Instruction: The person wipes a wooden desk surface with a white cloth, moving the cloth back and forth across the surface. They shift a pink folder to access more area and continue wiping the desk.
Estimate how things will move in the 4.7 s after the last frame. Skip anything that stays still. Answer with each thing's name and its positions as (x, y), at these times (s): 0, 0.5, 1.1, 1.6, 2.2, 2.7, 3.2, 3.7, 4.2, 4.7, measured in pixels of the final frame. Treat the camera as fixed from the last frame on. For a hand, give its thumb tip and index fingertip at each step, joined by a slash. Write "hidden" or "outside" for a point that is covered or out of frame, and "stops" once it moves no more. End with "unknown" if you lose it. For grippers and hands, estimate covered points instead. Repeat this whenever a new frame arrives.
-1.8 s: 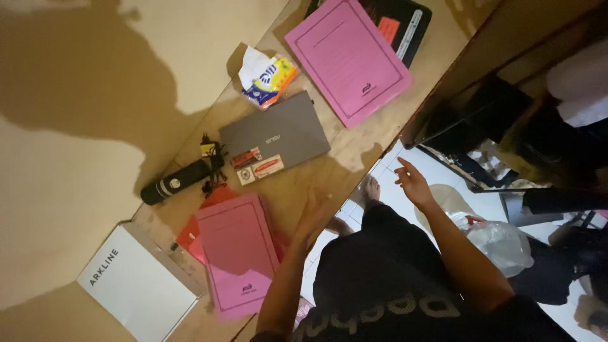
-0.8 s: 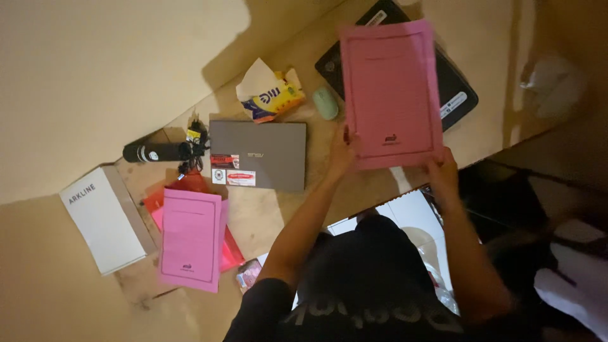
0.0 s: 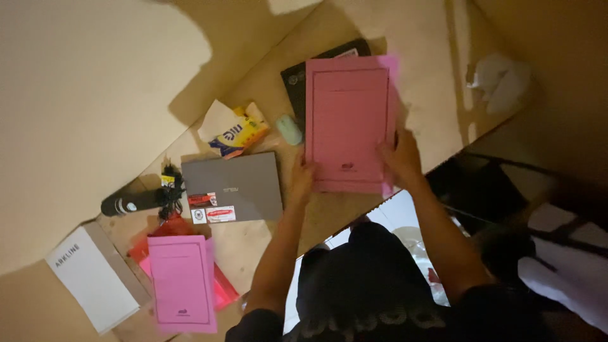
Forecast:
pink paper folder: (351, 124) (343, 160) (335, 164) (336, 166) (339, 158) (331, 158) stops
black laptop with stickers: (336, 109) (330, 143) (330, 151) stops
white tissue cloth: (496, 78) (496, 78) (494, 68) (433, 85) (326, 213) (322, 206) (324, 132) (342, 123) (351, 126) (389, 104)
left hand: (319, 161)/(305, 146) (313, 185)/(298, 173) (307, 194)/(291, 189) (310, 210)/(300, 198) (315, 214)/(305, 199) (311, 213)/(322, 206) (321, 140)/(290, 120) (343, 140)/(340, 125) (331, 129)/(321, 130) (363, 112)/(354, 107)
right hand: (382, 142)/(392, 130) (374, 178)/(379, 177) (498, 75)/(514, 65) (436, 94)/(446, 82) (343, 205)/(331, 210) (335, 195)/(335, 185) (370, 133)/(368, 122) (369, 125)/(367, 112) (378, 116)/(389, 89) (418, 108)/(414, 98)

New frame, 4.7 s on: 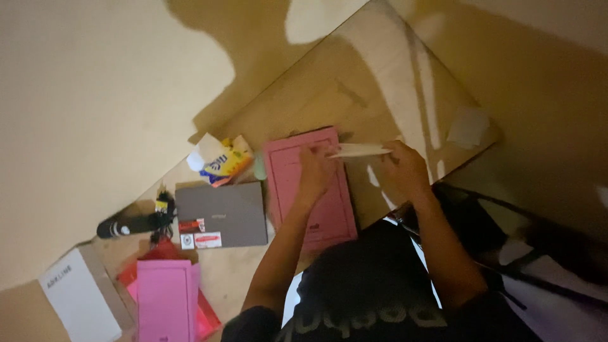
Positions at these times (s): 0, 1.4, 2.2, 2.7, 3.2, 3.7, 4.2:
white tissue cloth: (359, 150) (347, 150) (318, 145) (321, 148) (322, 148) (320, 150) (316, 148)
white wiping cloth: (468, 127) (387, 120) (367, 113) (351, 28) (345, 40) (351, 76) (382, 97)
left hand: (335, 158)/(327, 152) (358, 144)/(350, 150) (319, 152)/(313, 132) (319, 157)/(315, 134) (323, 162)/(316, 133) (323, 164)/(314, 135) (316, 159)/(311, 133)
right hand: (383, 154)/(381, 146) (361, 155)/(360, 151) (356, 135)/(359, 113) (352, 51)/(348, 23) (344, 57)/(342, 42) (354, 88)/(351, 71) (376, 116)/(373, 100)

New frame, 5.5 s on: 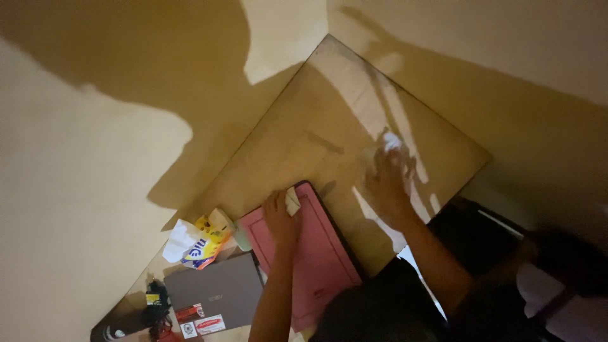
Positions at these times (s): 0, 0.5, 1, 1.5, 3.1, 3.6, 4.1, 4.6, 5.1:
white tissue cloth: (292, 201) (292, 201) (292, 200) (291, 202) (292, 202) (291, 200) (290, 198) (280, 150) (271, 154)
white wiping cloth: (389, 147) (353, 161) (356, 113) (415, 150) (431, 175) (415, 176) (375, 181) (400, 164) (400, 186)
left hand: (295, 209)/(284, 191) (297, 210)/(284, 190) (296, 209)/(285, 191) (294, 209)/(285, 191) (300, 206)/(285, 191) (299, 206)/(283, 189) (297, 204)/(282, 186) (285, 150)/(278, 146) (274, 162)/(269, 156)
right hand: (365, 170)/(378, 149) (346, 177)/(348, 160) (346, 135)/(344, 126) (392, 174)/(402, 154) (430, 197)/(434, 176) (402, 194)/(410, 172) (363, 201)/(367, 178) (385, 190)/(392, 166) (374, 216)/(401, 185)

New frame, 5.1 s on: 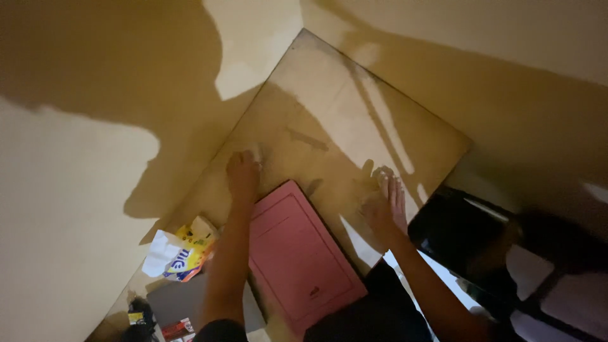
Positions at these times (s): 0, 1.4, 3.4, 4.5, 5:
white wiping cloth: (384, 178) (257, 114) (327, 142) (417, 134) (361, 167)
right hand: (361, 210)/(384, 177) (260, 140)/(252, 119) (315, 171)/(320, 147) (405, 152)/(395, 141) (351, 196)/(354, 171)

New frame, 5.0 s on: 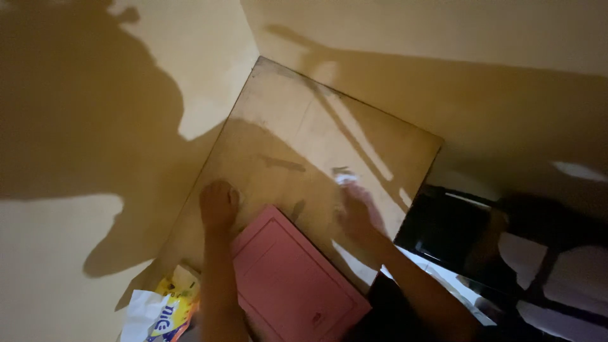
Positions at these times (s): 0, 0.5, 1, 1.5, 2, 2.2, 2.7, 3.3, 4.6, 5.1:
white wiping cloth: (346, 181) (326, 144) (416, 146) (382, 165) (358, 173) (352, 134) (320, 154) (268, 154) (238, 110) (276, 168)
right hand: (341, 212)/(340, 187) (316, 173)/(320, 151) (385, 167)/(406, 147) (363, 180)/(382, 160) (341, 194)/(358, 169) (336, 159)/(353, 133) (304, 183)/(314, 157) (265, 186)/(264, 157) (236, 139)/(237, 112) (276, 200)/(271, 173)

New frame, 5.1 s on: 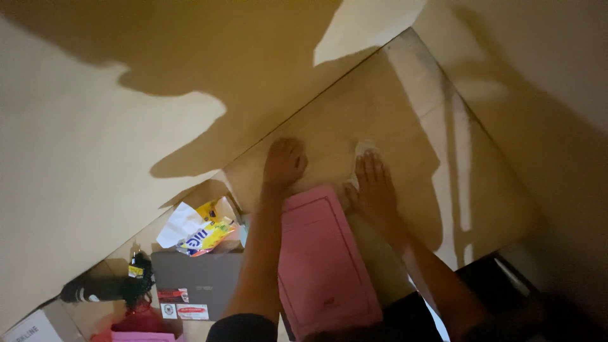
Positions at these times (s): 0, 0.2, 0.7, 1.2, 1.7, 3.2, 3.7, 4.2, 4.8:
white wiping cloth: (364, 155) (346, 133) (345, 145) (342, 126) (333, 108) (327, 105) (395, 61) (354, 112) (358, 99)
right hand: (346, 184)/(357, 157) (329, 164)/(338, 138) (337, 176)/(339, 153) (334, 157)/(334, 132) (321, 139)/(327, 115) (326, 128)/(325, 107) (370, 90)/(384, 65) (339, 141)/(348, 114) (343, 131)/(353, 102)

